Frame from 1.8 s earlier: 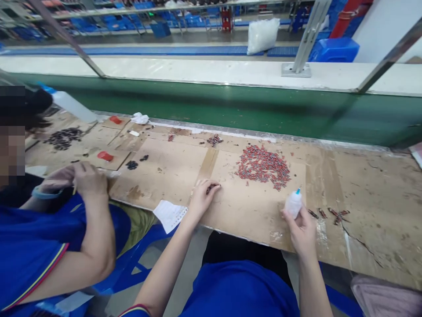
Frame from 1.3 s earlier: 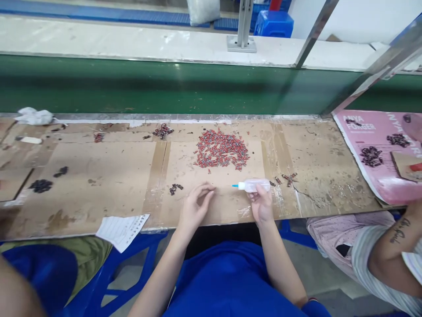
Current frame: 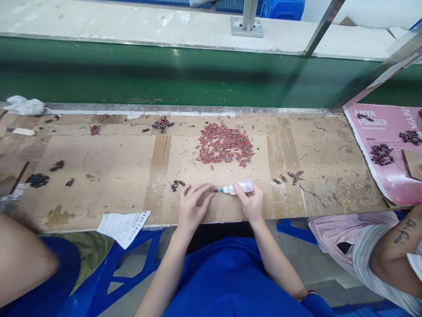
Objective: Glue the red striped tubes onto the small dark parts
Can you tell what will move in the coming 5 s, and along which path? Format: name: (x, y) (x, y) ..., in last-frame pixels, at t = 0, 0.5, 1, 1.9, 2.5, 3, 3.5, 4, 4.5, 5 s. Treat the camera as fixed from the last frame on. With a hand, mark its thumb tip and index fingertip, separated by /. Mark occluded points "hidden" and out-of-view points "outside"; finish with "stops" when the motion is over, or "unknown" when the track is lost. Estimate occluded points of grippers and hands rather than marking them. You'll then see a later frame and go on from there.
small glue bottle with teal nozzle: (239, 188) (236, 187) (237, 187) (255, 181) (257, 175) stops
small dark part: (214, 191) (216, 190) (216, 190) (214, 189) (213, 189) (215, 190) (218, 191) (221, 195) (224, 196) (227, 196)
red striped tube: hidden hidden hidden hidden (209, 167) (220, 183) (218, 191) (221, 195) (224, 196) (227, 197)
left hand: (212, 192)/(212, 187) (212, 192)/(214, 190) (212, 192)/(213, 190) (213, 194)/(213, 189) (208, 165)/(211, 169) (217, 190)/(219, 184) (214, 192)/(215, 191) (219, 197)/(218, 197) (222, 201)/(224, 198) (227, 198)/(229, 197)
right hand: (234, 185)/(236, 188) (232, 184)/(234, 188) (234, 184)/(234, 188) (253, 180)/(253, 179) (249, 184)/(271, 174) (225, 187)/(223, 188) (222, 190)/(222, 193) (225, 194)/(225, 197) (228, 198)/(227, 202) (230, 197)/(229, 194)

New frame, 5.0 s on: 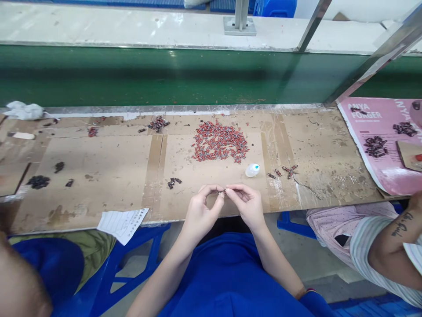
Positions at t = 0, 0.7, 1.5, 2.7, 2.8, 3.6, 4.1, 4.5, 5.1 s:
small glue bottle with teal nozzle: (252, 170) (252, 170) (250, 178) (239, 179) (239, 179) (240, 178) (253, 169) (251, 176) (251, 177)
small dark part: (223, 191) (283, 181) (283, 181) hidden hidden hidden hidden hidden hidden
small dark part: (178, 180) (180, 180) (217, 182) (218, 183) (218, 184) (218, 183) (217, 183) (216, 183) (223, 184)
red striped tube: (223, 191) (283, 181) (283, 181) hidden hidden hidden hidden hidden hidden
red striped tube: hidden hidden hidden hidden hidden hidden hidden (196, 158) (223, 183)
left hand: (223, 193)/(225, 192) (179, 180)/(185, 181) (217, 184)/(219, 182) (214, 185)/(215, 181) (214, 185)/(215, 181) (214, 185)/(215, 183) (212, 184)/(212, 179) (196, 159)/(197, 162) (223, 186)/(223, 188)
right hand: (226, 191)/(225, 188) (246, 178)/(254, 167) (258, 171)/(247, 173) (234, 176)/(237, 180) (235, 176)/(237, 180) (236, 176)/(238, 178) (247, 173)/(258, 173) (241, 178)/(259, 178) (223, 184)/(222, 183)

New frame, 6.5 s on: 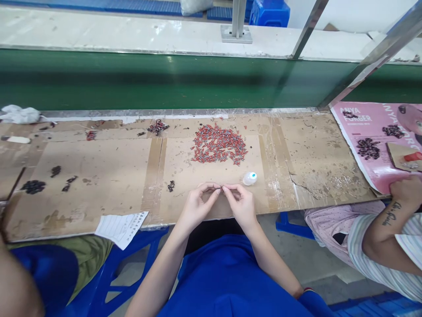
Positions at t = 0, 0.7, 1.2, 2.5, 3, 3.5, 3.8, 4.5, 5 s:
small glue bottle with teal nozzle: (249, 179) (249, 179) (249, 179) (239, 182) (238, 182) (238, 183) (240, 182) (250, 174) (251, 180)
small dark part: (221, 188) (239, 191) hidden (287, 181) stops
small dark part: hidden hidden (170, 182) (217, 187) stops
red striped tube: (221, 188) (239, 191) hidden (287, 181) stops
red striped tube: hidden hidden hidden hidden hidden hidden hidden (197, 160) (193, 170)
left hand: (220, 191)/(220, 189) (230, 194)/(224, 180) (172, 183)/(172, 185) (214, 190)/(214, 184) (214, 190)/(214, 185) (214, 189)/(213, 185) (214, 189)/(213, 185) (195, 161)/(196, 162) (191, 171)/(192, 174)
right hand: (223, 188)/(221, 188) (246, 193)/(242, 191) (251, 183)/(261, 169) (235, 180)/(236, 184) (235, 180)/(235, 184) (235, 180)/(235, 184) (237, 179)/(238, 184) (241, 177)/(253, 173) (229, 201)/(238, 196)

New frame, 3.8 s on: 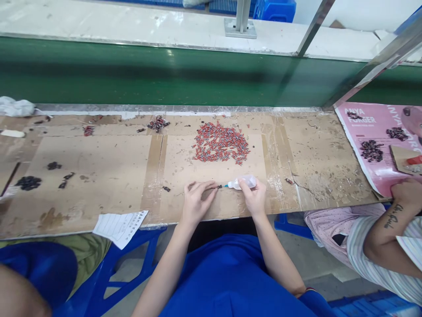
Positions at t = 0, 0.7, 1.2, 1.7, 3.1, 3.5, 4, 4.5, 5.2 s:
small glue bottle with teal nozzle: (243, 182) (252, 174) (254, 181) stops
small dark part: (219, 187) (219, 189) (219, 189) (221, 190) (222, 194) (224, 199) (228, 198) (286, 180) (287, 180)
small dark part: (166, 188) (166, 188) (166, 188) (166, 188) (166, 188) (166, 188) (166, 188) (165, 187) (210, 194)
red striped tube: hidden (199, 159) (196, 170) (223, 194) (222, 194) (225, 199) (228, 199) (286, 180) (287, 180)
left hand: (215, 189)/(215, 185) (196, 160)/(197, 161) (192, 170)/(193, 173) (215, 195)/(220, 195) (220, 198)/(219, 196) (221, 201)/(223, 201) (228, 201)/(228, 202) (166, 186)/(165, 185) (204, 194)/(211, 196)
right hand: (239, 179)/(239, 184) (243, 177)/(255, 173) (231, 202)/(240, 197) (226, 196)/(222, 195) (224, 195)/(223, 197) (226, 202)/(223, 199) (228, 200)/(228, 195) (291, 183)/(287, 179) (252, 187)/(252, 179)

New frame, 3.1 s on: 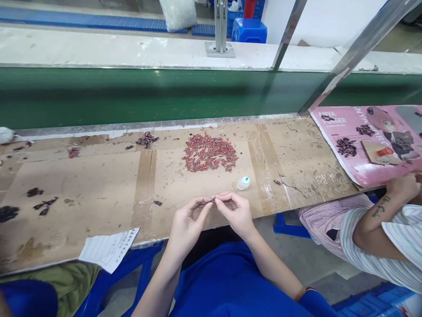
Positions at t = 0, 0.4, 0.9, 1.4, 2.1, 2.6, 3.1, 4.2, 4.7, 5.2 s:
small glue bottle with teal nozzle: (243, 183) (243, 183) (243, 183) (243, 183) (244, 184) (234, 188) (230, 190) (228, 191) (242, 181) (238, 179)
small dark part: (213, 200) (215, 204) (219, 203) (274, 181) stops
small dark part: (158, 203) (158, 203) (158, 203) (156, 200) (202, 203) (203, 197) stops
red striped tube: (213, 200) (215, 204) (218, 203) (274, 181) stops
left hand: (212, 204)/(211, 203) (213, 207)/(215, 207) (220, 206)/(220, 207) (157, 199)/(155, 199) (196, 203)/(204, 205) (199, 194)/(204, 195) (205, 199)/(205, 196) (205, 199)/(204, 195) (206, 200)/(205, 192) (187, 168)/(187, 171)
right hand: (215, 201)/(214, 203) (218, 207)/(215, 205) (220, 206)/(219, 201) (279, 183)/(275, 180) (242, 190)/(242, 183) (236, 185)/(231, 184) (226, 187)/(228, 191) (224, 188)/(225, 191) (238, 183)/(243, 180) (230, 185)/(248, 169)

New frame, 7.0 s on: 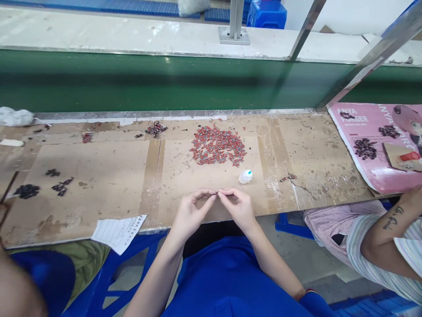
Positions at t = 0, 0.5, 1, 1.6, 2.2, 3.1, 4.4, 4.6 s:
small glue bottle with teal nozzle: (245, 177) (245, 177) (245, 177) (245, 177) (248, 177) (254, 181) (238, 187) (238, 187)
small dark part: (217, 193) (218, 194) (264, 179) (287, 167) stops
small dark part: hidden hidden hidden hidden (201, 183) (219, 188) stops
red striped tube: (217, 193) (218, 194) (263, 179) (287, 167) stops
left hand: (216, 196)/(216, 195) (216, 197)/(216, 195) (184, 179)/(177, 169) (95, 171)/(86, 171) (197, 186)/(201, 183) (219, 188)/(221, 190) (213, 190)/(215, 190) (213, 190)/(215, 190)
right hand: (219, 195)/(217, 197) (220, 195)/(217, 195) (269, 182)/(268, 180) (255, 175)/(257, 166) (241, 182)/(247, 176) (255, 181)/(249, 180) (236, 186)/(236, 189) (235, 186)/(236, 191)

